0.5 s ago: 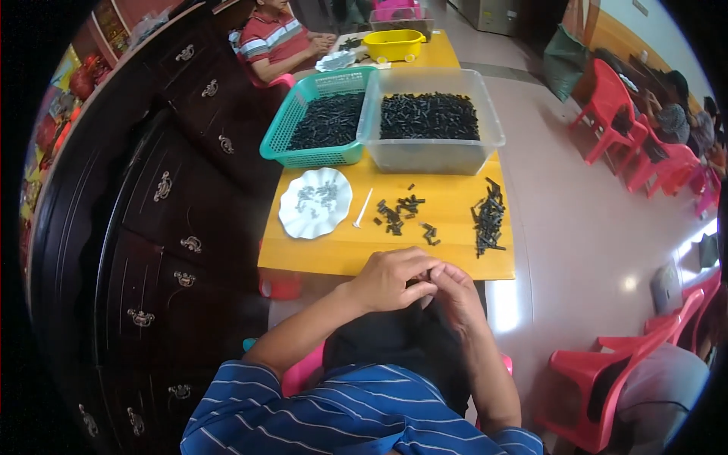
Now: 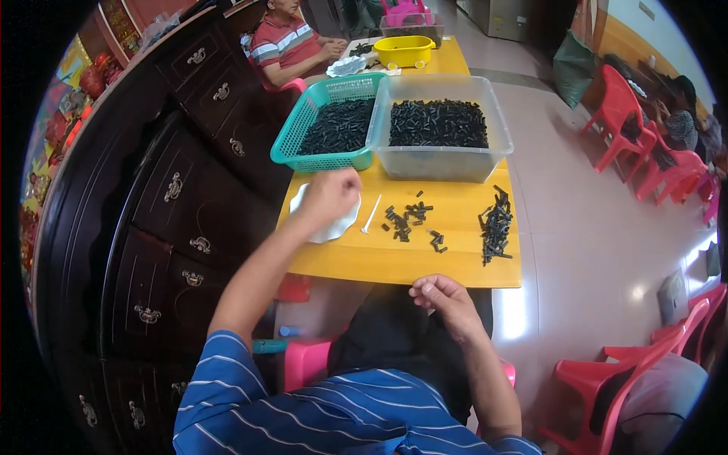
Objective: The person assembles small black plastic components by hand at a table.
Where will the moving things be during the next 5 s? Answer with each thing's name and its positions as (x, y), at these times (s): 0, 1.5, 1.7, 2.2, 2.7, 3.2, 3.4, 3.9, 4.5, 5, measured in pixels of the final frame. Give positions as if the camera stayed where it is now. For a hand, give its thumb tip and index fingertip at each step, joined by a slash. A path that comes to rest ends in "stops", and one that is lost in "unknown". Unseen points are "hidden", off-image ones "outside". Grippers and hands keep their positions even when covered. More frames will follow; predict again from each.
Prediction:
left hand: (354, 191)/(357, 190) (348, 227)/(353, 227) (334, 220)/(338, 222) (364, 228)/(370, 217) (413, 375)/(416, 369) (407, 373)/(409, 366) stops
right hand: (426, 284)/(415, 288) outside (596, 447)/(580, 449) (565, 436)/(534, 438) (440, 242)/(432, 240) (556, 79)/(561, 84) (553, 63)/(559, 69) (495, 99)/(498, 88) (527, 83)/(543, 75) (515, 107)/(546, 88)

